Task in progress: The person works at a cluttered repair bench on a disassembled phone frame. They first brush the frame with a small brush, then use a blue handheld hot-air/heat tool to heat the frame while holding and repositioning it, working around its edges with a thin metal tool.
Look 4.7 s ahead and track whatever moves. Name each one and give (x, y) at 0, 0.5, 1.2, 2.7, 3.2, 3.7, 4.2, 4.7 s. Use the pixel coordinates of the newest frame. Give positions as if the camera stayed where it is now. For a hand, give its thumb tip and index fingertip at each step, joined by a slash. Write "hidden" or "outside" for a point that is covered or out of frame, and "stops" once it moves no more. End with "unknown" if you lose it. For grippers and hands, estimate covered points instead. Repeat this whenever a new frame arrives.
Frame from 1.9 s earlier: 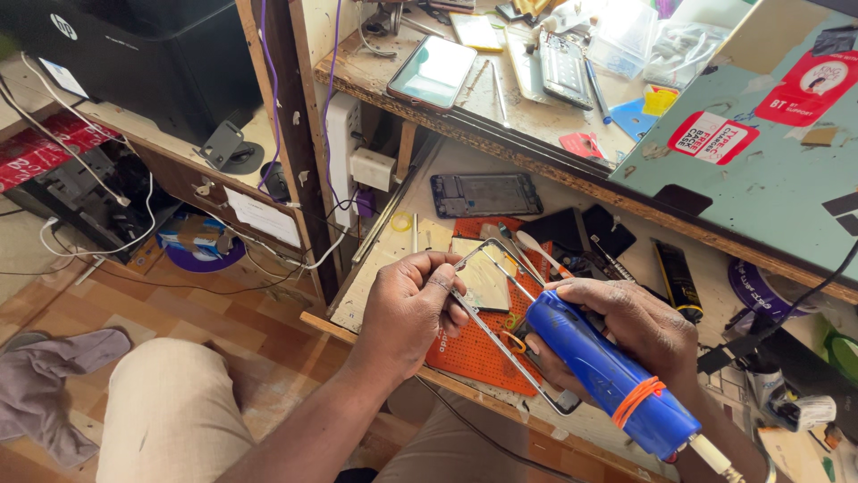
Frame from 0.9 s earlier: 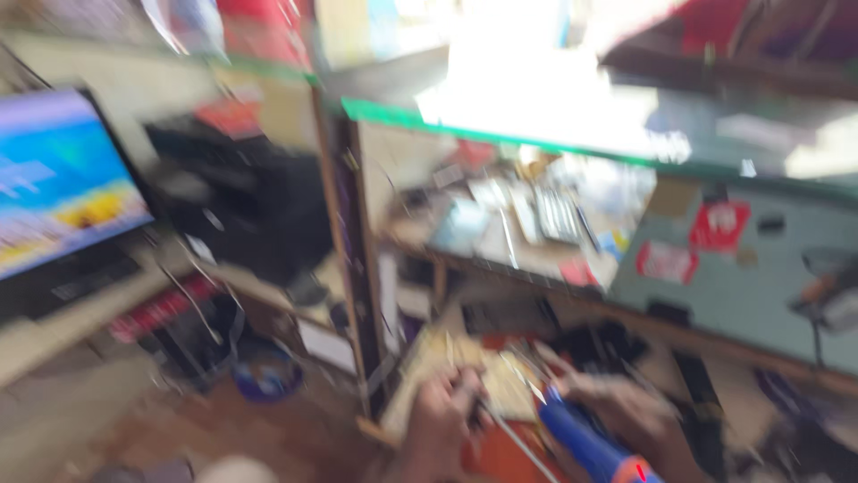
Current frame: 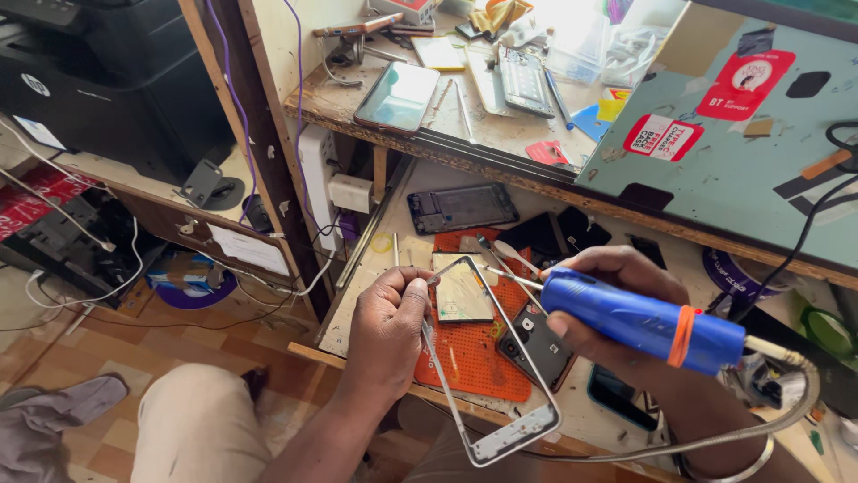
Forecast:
blue soldering iron with orange band: (635, 321) (661, 291) (662, 310) (667, 303) (667, 303) (664, 301) stops
silver phone frame: (488, 360) (482, 369) (457, 366) (452, 370) stops
right hand: (553, 318)/(568, 268) (579, 295)/(592, 251) (585, 317)/(587, 278) (595, 309)/(597, 266) stops

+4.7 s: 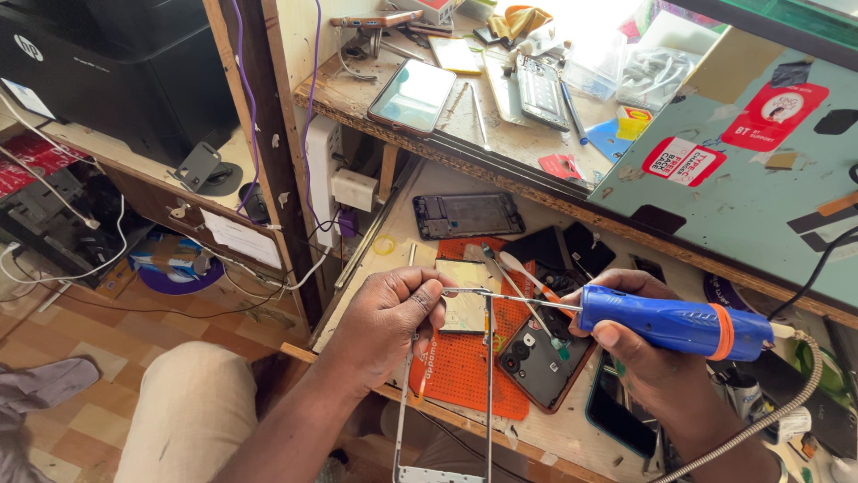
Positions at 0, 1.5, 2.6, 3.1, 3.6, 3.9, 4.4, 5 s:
blue soldering iron with orange band: (670, 323) (672, 323) (671, 333) (667, 339) (653, 360) (644, 374) (636, 392) (631, 397)
silver phone frame: (445, 386) (446, 384) (455, 379) (460, 377) (463, 373) (463, 369) stops
left hand: (439, 284)/(458, 294) (433, 279)/(453, 288) (428, 276)/(448, 284) (426, 275)/(446, 283) (424, 273)/(444, 281) stops
right hand: (605, 328)/(597, 283) (602, 326)/(601, 280) (595, 331)/(598, 284) (585, 334)/(591, 286) (570, 349)/(585, 296) (559, 359)/(583, 301) (553, 366)/(580, 309) (546, 372)/(579, 315)

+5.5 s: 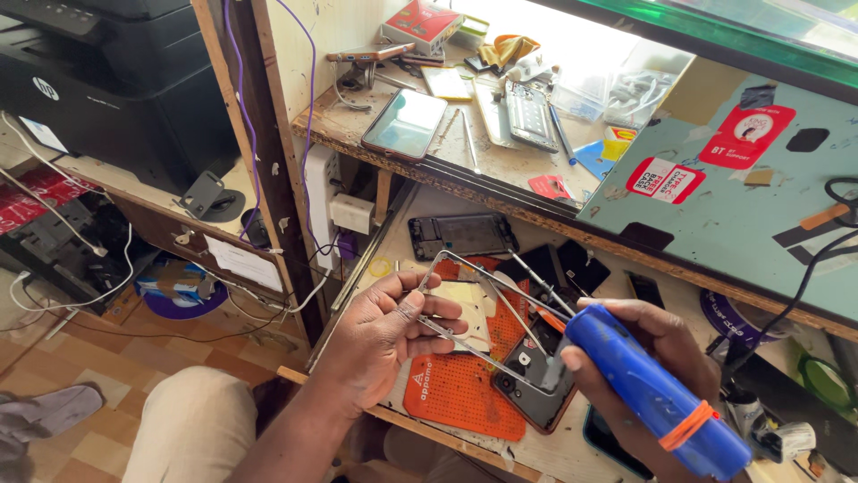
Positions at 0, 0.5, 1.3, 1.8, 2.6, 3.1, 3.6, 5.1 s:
blue soldering iron with orange band: (649, 386) (638, 344) (636, 343) (640, 350) (650, 336) (551, 423) (577, 423) (600, 422)
silver phone frame: (493, 321) (504, 334) (502, 343) (505, 365) (519, 353) (517, 322) (528, 326) (524, 329)
left hand: (418, 289)/(437, 282) (426, 292)/(447, 282) (415, 296)/(407, 278) (397, 335)/(396, 310) (434, 336)/(445, 325) (451, 333)/(465, 314) (453, 335)/(470, 320) (451, 333)/(465, 322)
right hand: (570, 349)/(613, 306) (567, 329)/(595, 285) (570, 333)/(592, 288) (568, 347)/(584, 298) (579, 319)/(605, 284) (522, 425)/(531, 368) (511, 419)/(534, 355) (516, 407)/(539, 342)

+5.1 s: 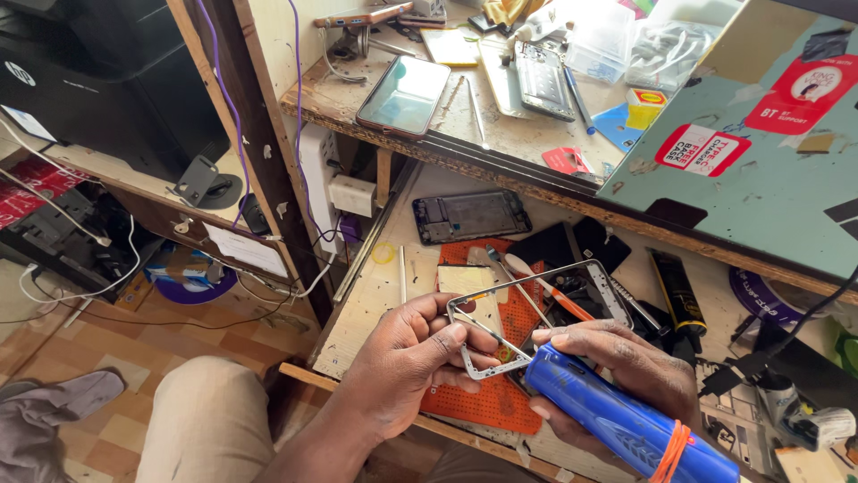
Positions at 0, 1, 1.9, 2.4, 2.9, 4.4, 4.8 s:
blue soldering iron with orange band: (625, 423) (596, 432) (608, 428) (618, 416) (616, 425) (614, 427) (610, 420)
silver phone frame: (539, 318) (539, 313) (534, 311) (537, 315) (536, 315) (526, 310) (521, 311)
left hand: (461, 324)/(475, 311) (460, 321)/(474, 312) (454, 319)/(468, 303) (455, 322)/(471, 305) (459, 328)/(473, 309) (450, 330)/(458, 296) (451, 334)/(459, 296)
right hand: (532, 403)/(557, 336) (519, 413)/(543, 345) (527, 397)/(555, 340) (536, 385)/(566, 327) (531, 409)/(553, 340) (534, 404)/(558, 339) (537, 399)/(551, 340)

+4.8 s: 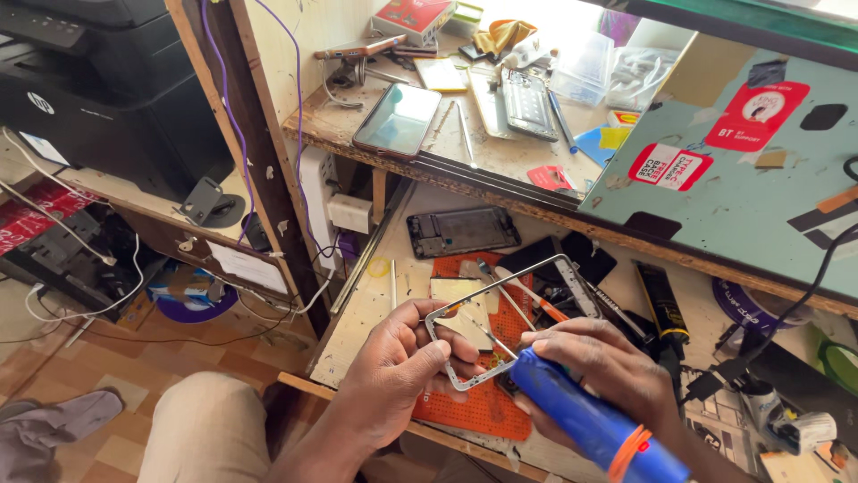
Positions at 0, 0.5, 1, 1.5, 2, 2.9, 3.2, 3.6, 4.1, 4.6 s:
blue soldering iron with orange band: (593, 421) (642, 410) (638, 413) (664, 417) (670, 415) (688, 412) (693, 412) (702, 411) (743, 370) (688, 386)
silver phone frame: (511, 321) (497, 326) (497, 344) (512, 353) (513, 352) (508, 347) (508, 347) (512, 350) (498, 334) (501, 337)
left hand: (444, 343)/(451, 307) (449, 345)/(461, 329) (442, 352)/(461, 353) (456, 359)/(471, 369) (458, 357)/(469, 370) (466, 354)/(475, 362) (466, 358)/(474, 363) (470, 363)/(479, 366) (461, 344)/(468, 353) (472, 363)/(475, 346)
right hand: (525, 404)/(535, 345) (551, 413)/(559, 345) (550, 419)/(556, 350) (575, 416)/(568, 357) (585, 416)/(572, 360) (590, 410)/(576, 350) (596, 408)/(583, 357) (611, 413)/(591, 356) (654, 366)/(626, 315) (599, 393)/(581, 339)

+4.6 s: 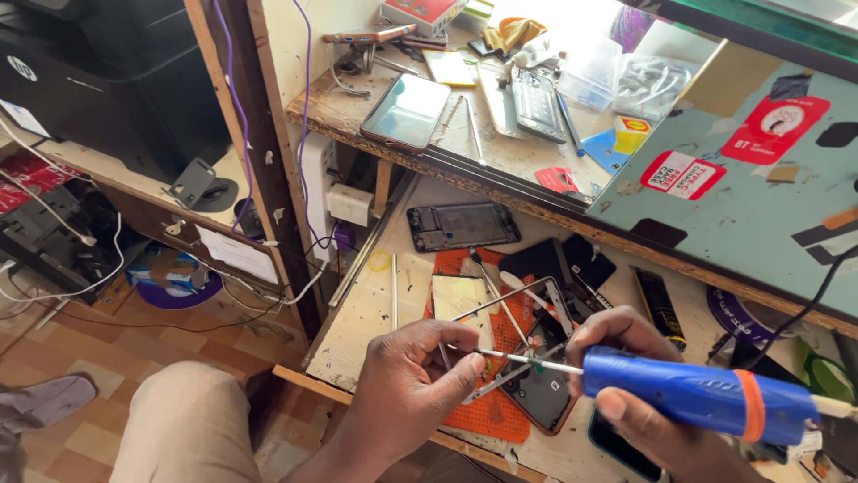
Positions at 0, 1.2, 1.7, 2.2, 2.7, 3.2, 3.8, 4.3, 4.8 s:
blue soldering iron with orange band: (692, 394) (705, 409) (679, 423) (769, 416) (681, 401) (663, 402) (649, 441) (714, 451) (650, 396)
silver phone frame: (503, 338) (499, 340) (502, 344) (490, 336) (499, 338) (503, 341) (497, 344) (485, 335) (493, 340)
left hand: (473, 363)/(475, 346) (465, 352)/(470, 344) (463, 358)/(470, 358) (442, 335)/(453, 346) (467, 352)/(469, 339) (453, 348)/(457, 345) (455, 341)/(455, 342) (445, 335)/(446, 341) (455, 332)/(456, 346)
right hand: (603, 398)/(583, 343) (603, 412)/(593, 354) (579, 430)/(566, 361) (687, 450)/(643, 360) (577, 402)/(573, 338) (565, 413)/(569, 348) (553, 425)/(564, 367) (598, 429)/(611, 367) (564, 384)/(582, 322)

